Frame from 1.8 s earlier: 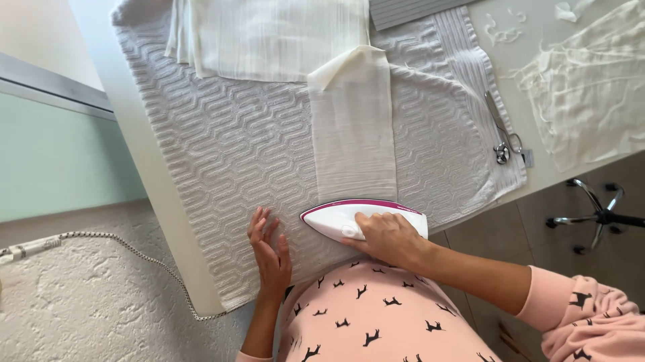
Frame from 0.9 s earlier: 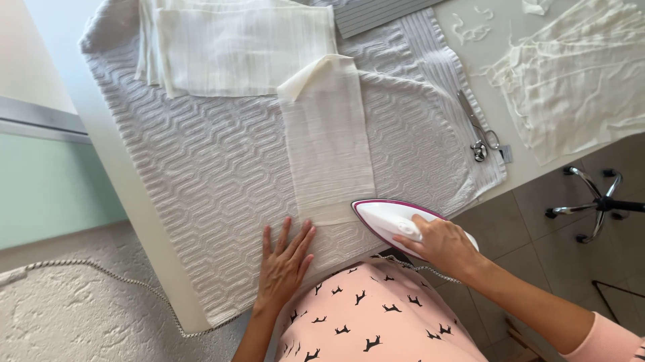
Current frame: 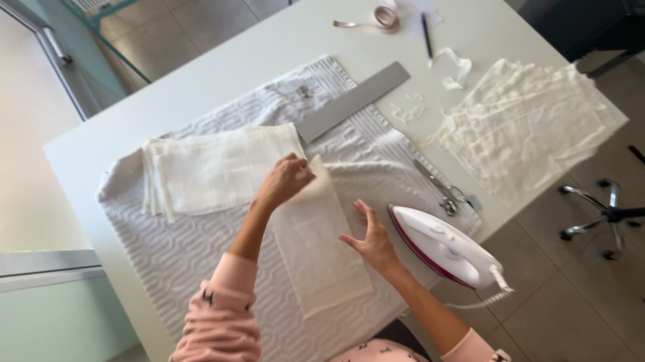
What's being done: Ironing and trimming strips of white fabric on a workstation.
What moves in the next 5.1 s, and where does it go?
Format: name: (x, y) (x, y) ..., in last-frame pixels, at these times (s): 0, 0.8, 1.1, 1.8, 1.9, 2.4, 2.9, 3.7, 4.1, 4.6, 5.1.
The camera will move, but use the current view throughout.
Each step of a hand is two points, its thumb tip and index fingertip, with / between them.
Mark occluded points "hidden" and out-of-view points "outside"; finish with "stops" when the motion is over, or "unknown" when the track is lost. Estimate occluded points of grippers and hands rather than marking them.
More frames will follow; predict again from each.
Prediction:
white fabric strip: (319, 241) (232, 176) stops
white fabric strip: hidden hidden (544, 123) (547, 134) (560, 133) (394, 267) (269, 276) (299, 282) stops
metal scissors: (443, 190) (443, 190) (443, 190) (443, 190) (443, 190) (443, 190) (443, 190) (455, 186) (402, 261) outside outside
left hand: (313, 178)/(306, 174) (165, 181)/(153, 177) (181, 189)/(156, 184) (430, 191)/(422, 154) (508, 201)/(497, 140) (381, 246)/(377, 233) (194, 328)/(185, 326) outside outside outside outside
right hand: (340, 238)/(360, 202) (302, 133)/(297, 122) (469, 131)/(467, 129) (528, 134)/(534, 128) (528, 153)/(538, 145) (416, 269)/(402, 222) (353, 244)/(350, 240) (453, 195)/(461, 186) (423, 250)/(398, 212) outside outside

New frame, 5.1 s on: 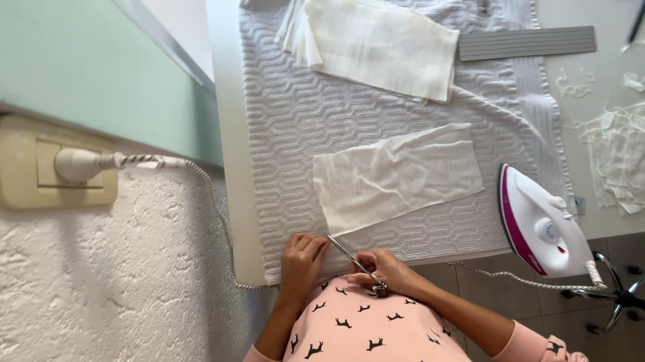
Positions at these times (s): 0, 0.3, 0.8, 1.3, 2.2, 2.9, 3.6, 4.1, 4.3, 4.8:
white and magenta iron: (542, 222) (542, 222) (542, 222) (542, 222) (536, 229) (403, 168) (338, 185) (372, 184) (394, 178) (401, 192)
metal scissors: (359, 265) (429, 265) (586, 185) (596, 178) stops
left hand: (329, 243)/(329, 244) (331, 253)/(329, 249) (550, 107)/(564, 90) (323, 167)/(311, 153) (400, 192)/(400, 162) (283, 186)/(266, 162) (271, 184)/(257, 159) (300, 176)/(291, 151) (355, 168)/(348, 143) (354, 169)/(346, 143)
right hand: (351, 284)/(354, 277) (431, 287)/(416, 259) (582, 206)/(589, 180) (523, 141)/(525, 129) (545, 236)/(550, 237) (401, 160)/(412, 175) (337, 187)/(353, 188) (375, 193)/(384, 189) (393, 187)/(406, 192) (400, 194)/(413, 202)

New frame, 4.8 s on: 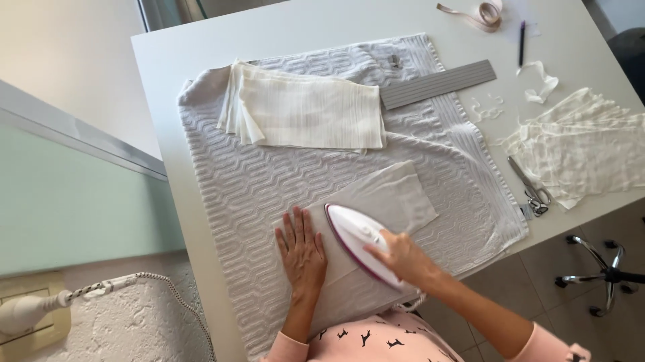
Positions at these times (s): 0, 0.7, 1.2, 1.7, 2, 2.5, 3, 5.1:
white and magenta iron: (367, 245) (411, 200) (396, 216) (405, 204) (412, 201) (416, 193) (411, 204) (473, 213)
left hand: (319, 234)/(306, 212) (319, 237)/(304, 213) (348, 219)/(343, 196) (369, 210)/(364, 185) (369, 210)/(364, 185) (369, 211)/(363, 186) (358, 214)/(351, 191) (328, 106)/(334, 101)
right hand: (366, 249)/(381, 253) (415, 191)/(423, 206) (397, 210)/(411, 224) (406, 196)/(416, 215) (412, 192)/(422, 211) (420, 180)/(426, 199) (415, 193)/(421, 209) (349, 332)/(342, 326)

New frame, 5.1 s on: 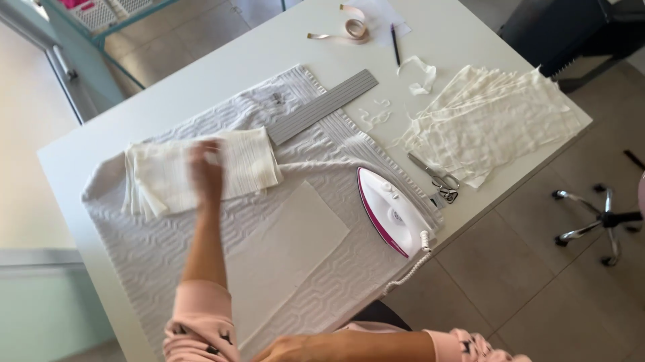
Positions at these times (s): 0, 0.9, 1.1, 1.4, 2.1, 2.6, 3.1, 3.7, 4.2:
white and magenta iron: (393, 211) (393, 211) (393, 211) (393, 211) (393, 211) (390, 209) (388, 257) (375, 247) (367, 238)
left hand: (220, 160)/(224, 153) (335, 221)/(335, 210) (339, 218)/(338, 211) (338, 211)/(341, 212) (325, 224)/(341, 216) (321, 233)/(341, 218) (320, 230)/(339, 216) (304, 181)/(316, 178) (301, 176)/(305, 178)
right hand: outside (343, 230)/(347, 219) (344, 228)/(347, 219) (349, 224)/(348, 220) (349, 225)/(346, 222) (384, 197)/(399, 191) (378, 252)/(392, 254) (362, 239)/(378, 242) (355, 231)/(370, 232)

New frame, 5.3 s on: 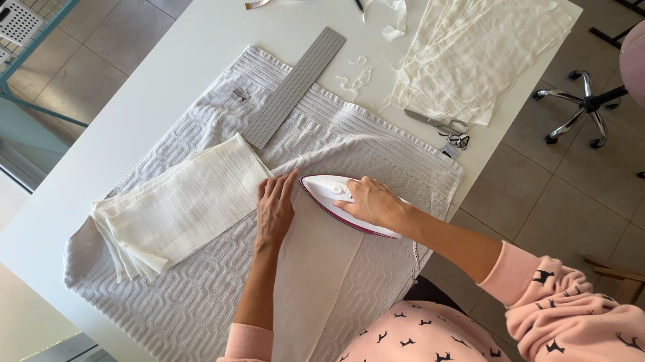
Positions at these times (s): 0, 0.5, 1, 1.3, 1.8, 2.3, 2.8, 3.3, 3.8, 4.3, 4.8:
white and magenta iron: (353, 204) (371, 218) (397, 235) (382, 224) (343, 206) (342, 204) (343, 208) (345, 212) (386, 242) (418, 214) (360, 219)
left hand: (284, 186)/(298, 170) (308, 209)/(301, 186) (309, 207)/(302, 185) (306, 209)/(297, 186) (301, 226)/(287, 204) (301, 225)/(289, 202) (301, 225)/(290, 202) (302, 225)/(289, 203) (324, 214)/(316, 189) (324, 195)/(322, 180) (288, 224)/(283, 199)
right hand: (338, 203)/(354, 196) (354, 217)/(372, 211) (383, 235)/(402, 231) (371, 226)/(388, 221) (324, 203)/(347, 194) (362, 209)/(347, 184) (331, 199)/(348, 192) (328, 205)/(349, 198) (375, 238)/(392, 232) (409, 207)/(426, 204) (340, 214)/(355, 205)

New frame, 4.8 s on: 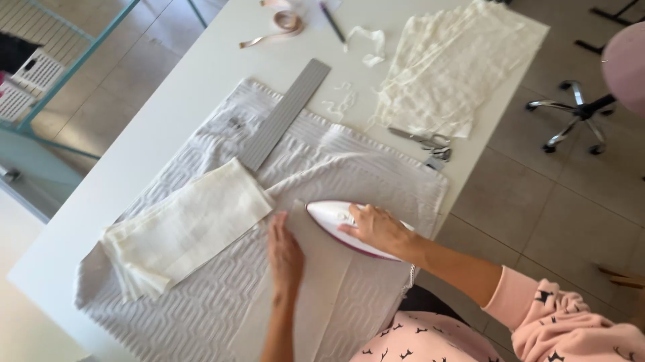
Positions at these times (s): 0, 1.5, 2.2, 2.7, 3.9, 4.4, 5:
white and magenta iron: (360, 228) (414, 209) stops
white fabric strip: (297, 290) (299, 296) (307, 298) (305, 318) (318, 312) (314, 307) (304, 306)
left hand: (291, 236)/(285, 212) (328, 236)/(326, 221) (339, 228)/(339, 224) (352, 269)/(346, 260) outside outside outside
right hand: (340, 224)/(355, 216) (375, 239)/(378, 217) (366, 281)/(375, 261) (338, 330)/(338, 282) (325, 257)/(327, 241) (334, 252)/(344, 232) (371, 270)/(369, 245)

